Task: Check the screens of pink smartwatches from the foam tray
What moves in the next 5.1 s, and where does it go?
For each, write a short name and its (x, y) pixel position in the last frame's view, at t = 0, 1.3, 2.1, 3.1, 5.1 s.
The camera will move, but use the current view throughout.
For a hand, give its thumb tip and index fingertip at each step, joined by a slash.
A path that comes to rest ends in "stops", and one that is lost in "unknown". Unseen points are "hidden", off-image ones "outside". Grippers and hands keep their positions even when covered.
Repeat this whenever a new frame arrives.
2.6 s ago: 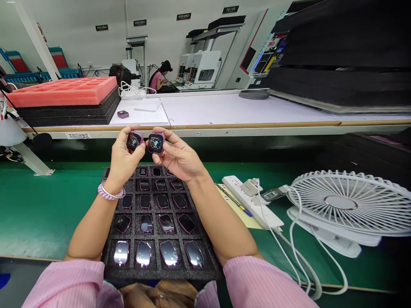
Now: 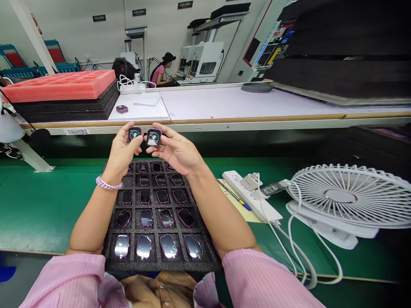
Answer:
pink smartwatch: (135, 134) (143, 138) (145, 137) (145, 138) hidden
pink smartwatch: (153, 138) (162, 136) (163, 135) (164, 137) hidden
left hand: (142, 136)/(134, 123) (146, 142)/(142, 129) (148, 147)/(144, 125) (146, 139)/(145, 128) unknown
right hand: (156, 136)/(151, 125) (158, 138)/(157, 126) (158, 146)/(159, 124) (158, 140)/(159, 127) unknown

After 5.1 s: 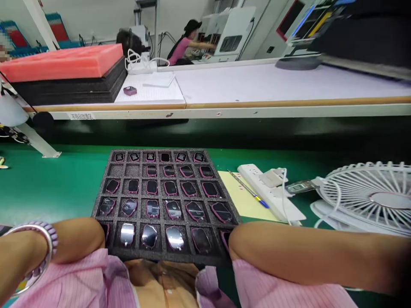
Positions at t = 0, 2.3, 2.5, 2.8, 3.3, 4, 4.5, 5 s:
pink smartwatch: hidden hidden hidden hidden (128, 126) (154, 123) (149, 103) (145, 57)
pink smartwatch: hidden hidden hidden hidden (343, 120) (180, 120) (178, 97) (182, 48)

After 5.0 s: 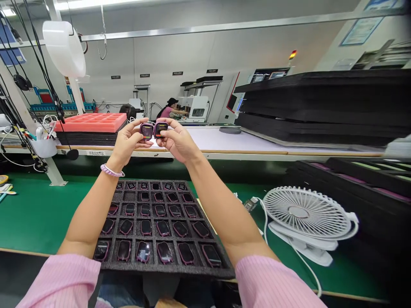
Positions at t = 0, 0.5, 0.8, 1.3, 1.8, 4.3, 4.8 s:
pink smartwatch: (147, 131) (146, 127) (146, 127) (146, 138) (145, 148) hidden (140, 149)
pink smartwatch: (161, 130) (165, 129) (164, 129) (162, 141) (159, 150) hidden (150, 142)
left hand: (144, 136)/(148, 120) (150, 137)/(146, 115) (154, 135)/(147, 114) (156, 143)/(146, 125) (155, 149)/(146, 137) unknown
right hand: (160, 133)/(159, 121) (165, 118)/(161, 118) (160, 137)/(158, 119) (160, 147)/(158, 128) (159, 150)/(155, 139) unknown

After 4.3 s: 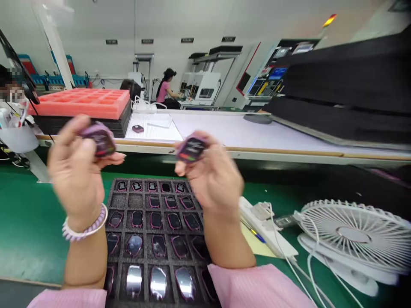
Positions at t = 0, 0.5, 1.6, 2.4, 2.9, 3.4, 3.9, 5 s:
pink smartwatch: hidden (152, 148) (118, 200) hidden hidden hidden hidden hidden
pink smartwatch: hidden (176, 150) (138, 200) stops
pink smartwatch: (154, 202) (154, 202) hidden (162, 179) (153, 151) (153, 153) (154, 153) (158, 154)
pink smartwatch: (170, 203) (170, 203) hidden (170, 193) (173, 154) (181, 154) (181, 155) (188, 154)

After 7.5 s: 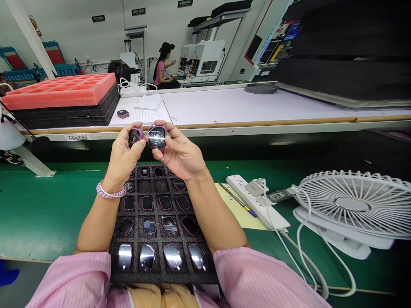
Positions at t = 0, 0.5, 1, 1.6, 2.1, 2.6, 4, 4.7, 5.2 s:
left hand: (151, 139)/(142, 125) (147, 136)/(139, 126) (140, 129)/(139, 122) (147, 142)/(138, 123) stops
right hand: (159, 136)/(155, 124) (158, 133)/(154, 126) (165, 129)/(158, 124) (160, 138)/(154, 125) (159, 140)/(153, 127) (159, 140)/(153, 126) stops

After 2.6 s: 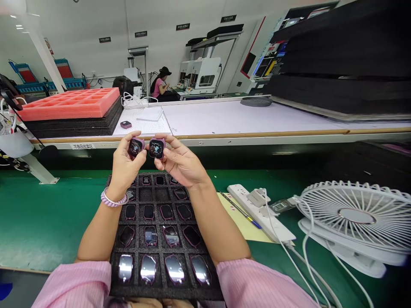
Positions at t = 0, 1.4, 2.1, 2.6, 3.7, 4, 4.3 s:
pink smartwatch: (136, 147) (137, 147) (138, 146) (137, 146) (144, 147) stops
left hand: (148, 151)/(140, 133) (147, 150)/(142, 133) (148, 150)/(143, 133) (150, 149)/(142, 133) (146, 145)/(143, 136) (148, 151)/(144, 139) (148, 152)/(146, 140)

